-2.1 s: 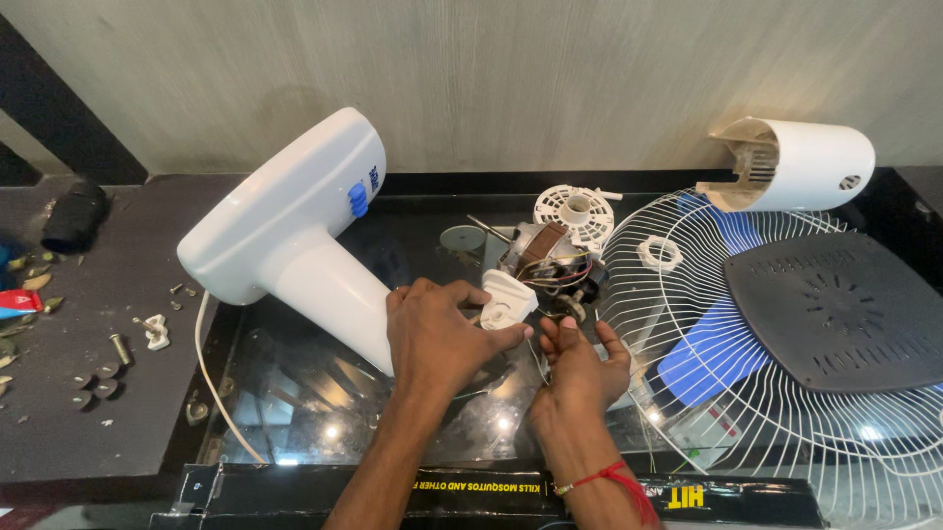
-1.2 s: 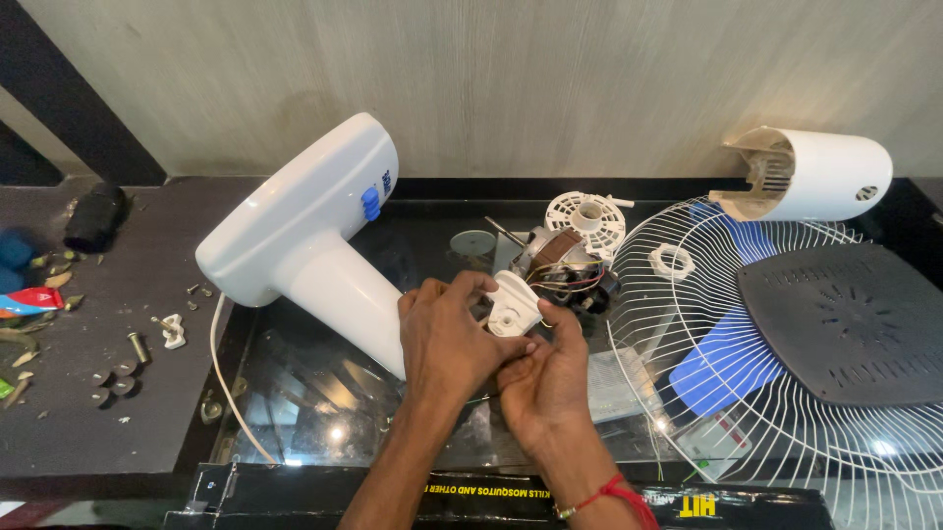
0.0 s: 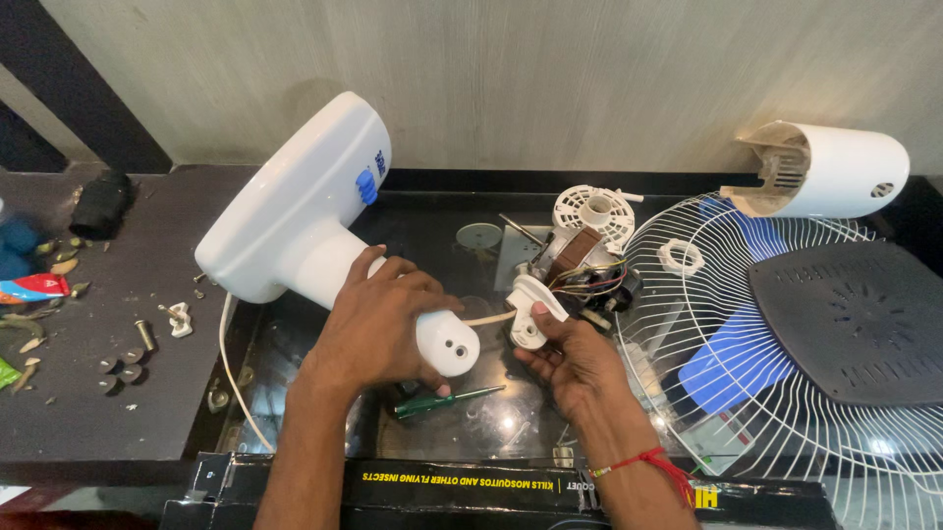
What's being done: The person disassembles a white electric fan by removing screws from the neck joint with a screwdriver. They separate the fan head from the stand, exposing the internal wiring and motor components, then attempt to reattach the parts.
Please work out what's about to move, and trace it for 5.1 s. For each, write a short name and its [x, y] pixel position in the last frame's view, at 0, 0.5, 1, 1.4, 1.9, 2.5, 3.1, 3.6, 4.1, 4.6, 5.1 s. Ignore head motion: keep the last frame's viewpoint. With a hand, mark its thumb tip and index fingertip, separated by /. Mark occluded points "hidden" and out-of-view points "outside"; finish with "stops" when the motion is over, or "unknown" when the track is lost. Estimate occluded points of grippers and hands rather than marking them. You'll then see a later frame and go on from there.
white fan stand with blue buttons: [309, 236] [296, 255] [285, 270] [282, 272] [290, 276] [291, 278] [291, 278] [291, 278] [291, 278] [288, 278] [276, 285]
left hand: [437, 401]/[459, 308] [459, 364]/[459, 287] [478, 345]/[457, 273] [478, 345]/[451, 274] [481, 344]/[485, 264] [521, 305]/[512, 244] [494, 290]/[466, 238] [455, 274]/[446, 248] [478, 328]/[451, 254] [454, 380]/[452, 299] [469, 344]/[452, 273]
right hand: [537, 308]/[536, 308] [533, 302]/[525, 306] [544, 297]/[530, 302] [528, 310]/[517, 313] [490, 318]/[533, 298] [530, 295]/[499, 275] [538, 273]/[508, 269] [558, 285]/[544, 311] [541, 333]/[552, 321] [529, 330]/[530, 330] [547, 298]/[539, 308]

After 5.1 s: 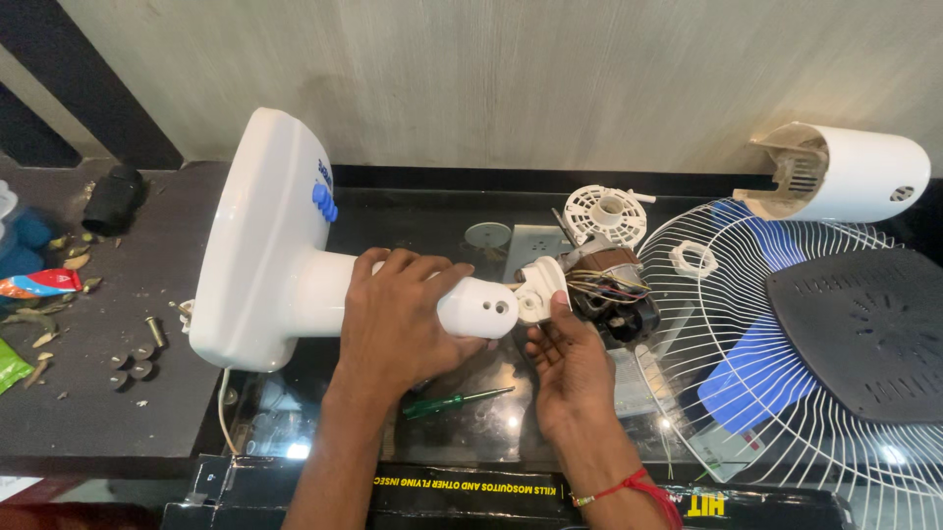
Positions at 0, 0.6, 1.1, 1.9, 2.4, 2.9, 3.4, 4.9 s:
white fan stand with blue buttons: [289, 280] [292, 291] [306, 292] [310, 290] [299, 293] [299, 289] [301, 285] [294, 269]
fan motor with white neck joint: [592, 290] [591, 290] [588, 290] [587, 291] [587, 294] [583, 285] [569, 292] [570, 293]
left hand: [481, 343]/[466, 271] [491, 331]/[465, 266] [496, 334]/[475, 271] [448, 347]/[449, 276] [453, 332]/[442, 263] [449, 338]/[440, 264] [445, 334]/[442, 262] [420, 305]/[442, 254]
right hand: [560, 298]/[550, 307] [546, 302]/[548, 302] [540, 308]/[536, 312] [555, 309]/[544, 319] [546, 315]/[526, 325] [519, 296]/[552, 252] [535, 332]/[516, 269] [520, 335]/[510, 268]

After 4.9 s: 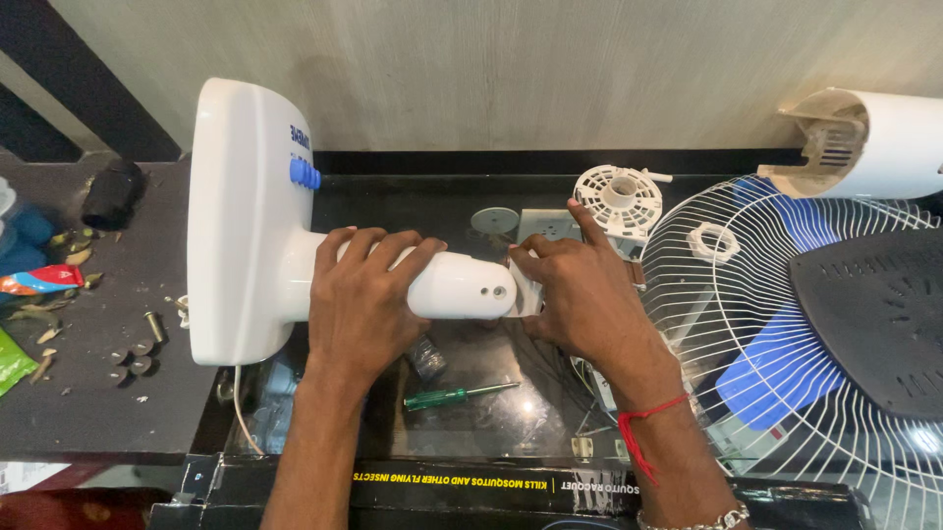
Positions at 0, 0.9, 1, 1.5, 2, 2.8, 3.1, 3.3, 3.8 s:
right hand: [524, 329]/[512, 258] [534, 317]/[521, 247] [533, 317]/[520, 246] [526, 318]/[519, 245] [514, 323]/[515, 253] [513, 325]/[504, 251] [512, 320]/[504, 253] [505, 315]/[505, 252] [492, 324]/[504, 261]

